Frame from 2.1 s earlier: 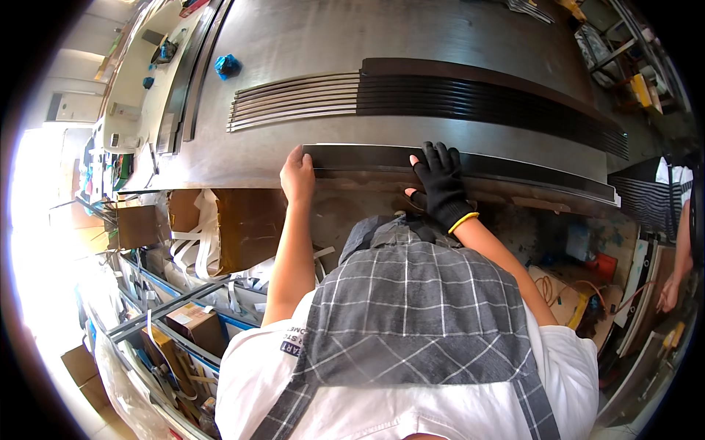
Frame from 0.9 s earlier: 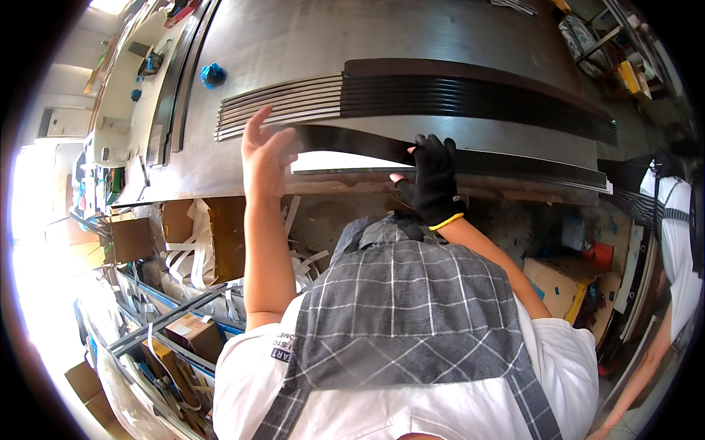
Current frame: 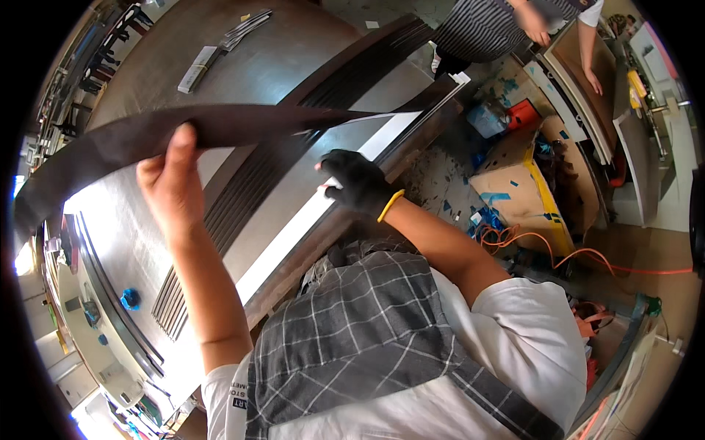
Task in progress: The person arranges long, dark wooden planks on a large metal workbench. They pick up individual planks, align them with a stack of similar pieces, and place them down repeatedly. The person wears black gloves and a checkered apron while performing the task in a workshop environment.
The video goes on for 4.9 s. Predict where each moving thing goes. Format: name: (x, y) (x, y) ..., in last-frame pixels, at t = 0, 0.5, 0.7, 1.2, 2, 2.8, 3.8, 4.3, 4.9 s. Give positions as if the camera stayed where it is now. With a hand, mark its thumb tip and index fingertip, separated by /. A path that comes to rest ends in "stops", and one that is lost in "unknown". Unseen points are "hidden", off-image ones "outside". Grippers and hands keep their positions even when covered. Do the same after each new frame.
long dark brown plank: (281, 120) (310, 148) (315, 160) (321, 148) (309, 120) (319, 129) (299, 149) (301, 147) (309, 142)
left hand: (179, 134)/(180, 122) (167, 232)/(170, 225) (179, 240)/(184, 233) (196, 231)/(200, 226) (210, 172)/(214, 170) (215, 203)/(215, 199) (188, 266)/(190, 271) (197, 268)/(196, 275) (196, 270)/(195, 278)
right hand: (323, 189)/(324, 167) (404, 97)/(395, 94) (415, 84)/(410, 87) (442, 61)/(439, 63) (423, 31)/(427, 35) (424, 37)/(424, 38) (438, 26)/(436, 31) stops

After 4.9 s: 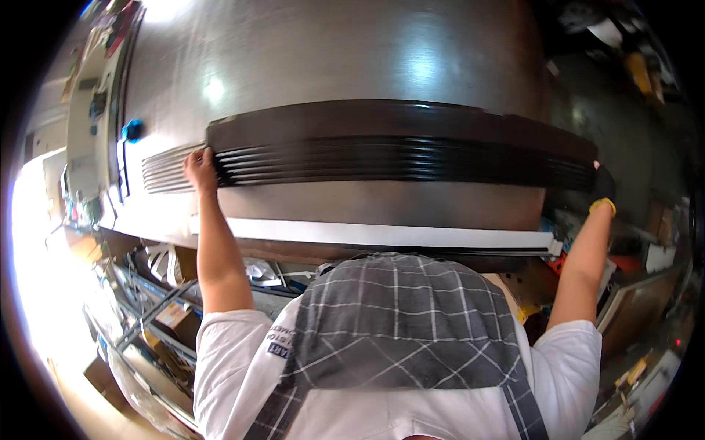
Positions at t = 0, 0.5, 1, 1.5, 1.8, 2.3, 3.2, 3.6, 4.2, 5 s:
long dark brown plank: (405, 118) (419, 116) (418, 92) stops
long dark brown plank: hidden hidden hidden hidden hidden hidden (474, 229) (366, 199) (334, 217) (271, 266)
white backing paper strip: (386, 234) (386, 234) (386, 234) (397, 203) (394, 203) (396, 203) (399, 204) (173, 209) hidden hidden
left hand: (209, 149)/(204, 154) (372, 150)/(375, 128) (457, 247)/(482, 227) (463, 260)/(488, 235) (464, 259)/(489, 235) (465, 260)/(490, 233) (434, 248)/(450, 247) (126, 283)/(123, 292) (208, 209)/(197, 197) (138, 249)/(145, 215)
right hand: (596, 162)/(590, 160) (471, 167)/(477, 141) (539, 238)/(547, 226) (539, 237)/(547, 230) (536, 231)/(542, 227) (530, 242)/(542, 236) (495, 227)/(510, 229) (504, 223)/(522, 224) (289, 233)/(289, 206) (278, 233)/(281, 229)

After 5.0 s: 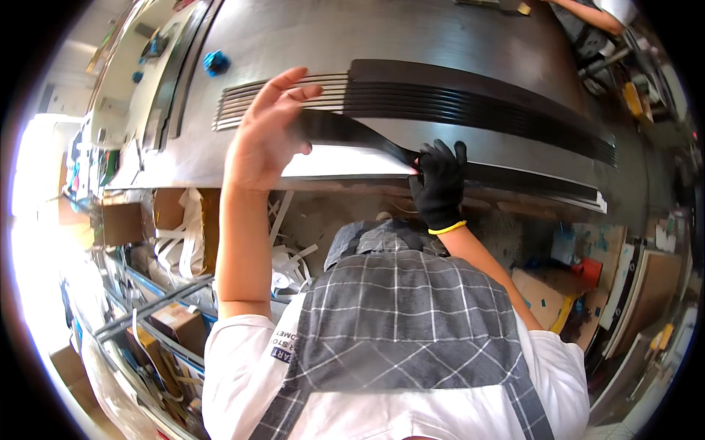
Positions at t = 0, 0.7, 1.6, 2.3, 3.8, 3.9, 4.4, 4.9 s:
long dark brown plank: (446, 169) (509, 110) (508, 136) (534, 105) (475, 104) stops
left hand: (271, 106)/(299, 76) (525, 101)/(527, 94) (349, 92)/(354, 92) (410, 68)/(414, 70) (308, 91)/(307, 98) (302, 95)/(301, 102) (296, 110)/(292, 115) (296, 111)/(291, 116)
right hand: (409, 170)/(423, 159) (468, 179)/(485, 164) (586, 172)/(582, 175) (609, 149)/(607, 153) (607, 153)/(600, 155) stops

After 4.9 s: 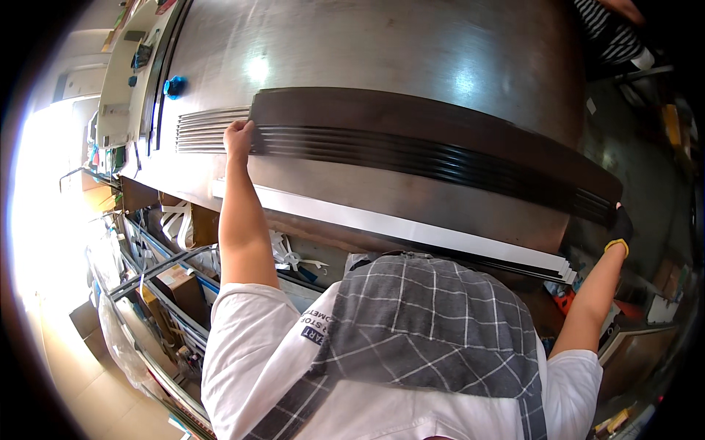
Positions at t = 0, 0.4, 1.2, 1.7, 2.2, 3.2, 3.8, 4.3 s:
long dark brown plank: (435, 123) (454, 130) (457, 106) stops
long dark brown plank: hidden hidden hidden hidden (515, 250) (369, 212) (337, 230) (358, 217)
white backing paper strip: (397, 228) (397, 228) (407, 207) (412, 201) (452, 241) hidden hidden hidden
left hand: (253, 122)/(251, 125) (249, 118)/(236, 120) (476, 274)/(502, 253) (478, 269)/(508, 253) (472, 249)/(492, 260) (229, 217)/(231, 212) (285, 239)/(299, 207) (290, 185)/(298, 176)
right hand: (620, 203)/(614, 203) (614, 208)/(611, 210) (554, 261)/(562, 257) (560, 260)/(564, 263) (512, 251)/(524, 250) (324, 224)/(327, 198) (300, 223)/(303, 218) (368, 245)/(365, 237)

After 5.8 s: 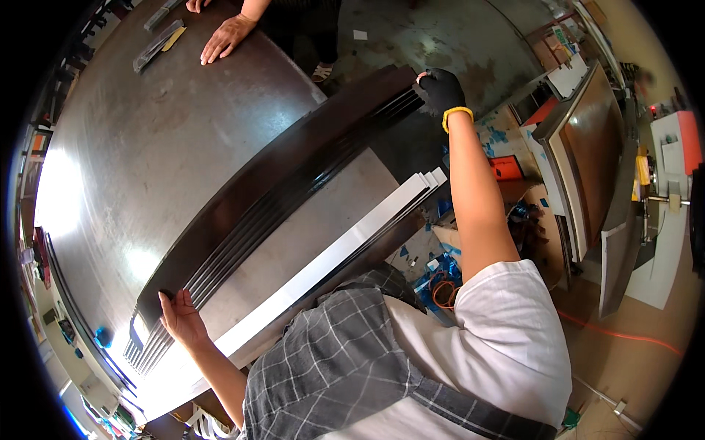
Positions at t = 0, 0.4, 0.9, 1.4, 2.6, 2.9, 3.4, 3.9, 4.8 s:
long dark brown plank: (262, 178) (262, 178) (262, 176) (239, 208) (259, 200) (237, 186) stops
long dark brown plank: hidden hidden hidden hidden hidden hidden hidden (373, 224) (258, 310)
white backing paper strip: (322, 266) (322, 266) (322, 266) (322, 266) (322, 266) (322, 266) (298, 279) (298, 274) outside
left hand: (160, 299)/(164, 291) (165, 300)/(169, 292) (172, 297)/(174, 287) (150, 319)/(153, 320) (159, 324)/(157, 337) (260, 273)/(254, 263) unknown
right hand: (419, 78)/(422, 83) (413, 85)/(418, 88) (412, 84)/(414, 84) (431, 77)/(425, 81) (446, 91)/(443, 88) (431, 172)/(425, 159) (415, 189)/(416, 177) (371, 266)/(371, 258) (283, 287)/(273, 276)

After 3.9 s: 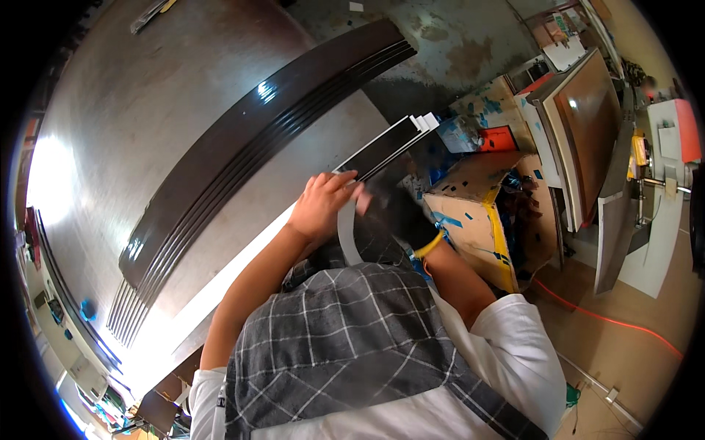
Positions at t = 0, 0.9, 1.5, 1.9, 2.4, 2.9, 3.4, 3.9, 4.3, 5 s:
long dark brown plank: (369, 157) (244, 256) (256, 257) (238, 269) (237, 275) (228, 280) (236, 269) (232, 273) (238, 269) (240, 261)
white backing paper strip: (289, 217) outside hidden hidden hidden hidden hidden hidden hidden hidden
left hand: (340, 204)/(360, 181) (175, 408)/(170, 413) (211, 334)/(209, 330) (203, 325)/(191, 307) (177, 316)/(176, 304) (180, 315)/(174, 312) (168, 326)/(162, 324) (167, 330)/(159, 325) (163, 319)/(157, 312) (158, 327)/(165, 335)
right hand: (366, 200)/(366, 193) (272, 228)/(263, 213) (239, 292)/(231, 285) (223, 281)/(217, 279) (224, 286)/(220, 289) (221, 283)/(221, 282) (221, 278)/(219, 278) (217, 286)/(214, 286) (224, 290)/(215, 287) (222, 297)/(207, 290)

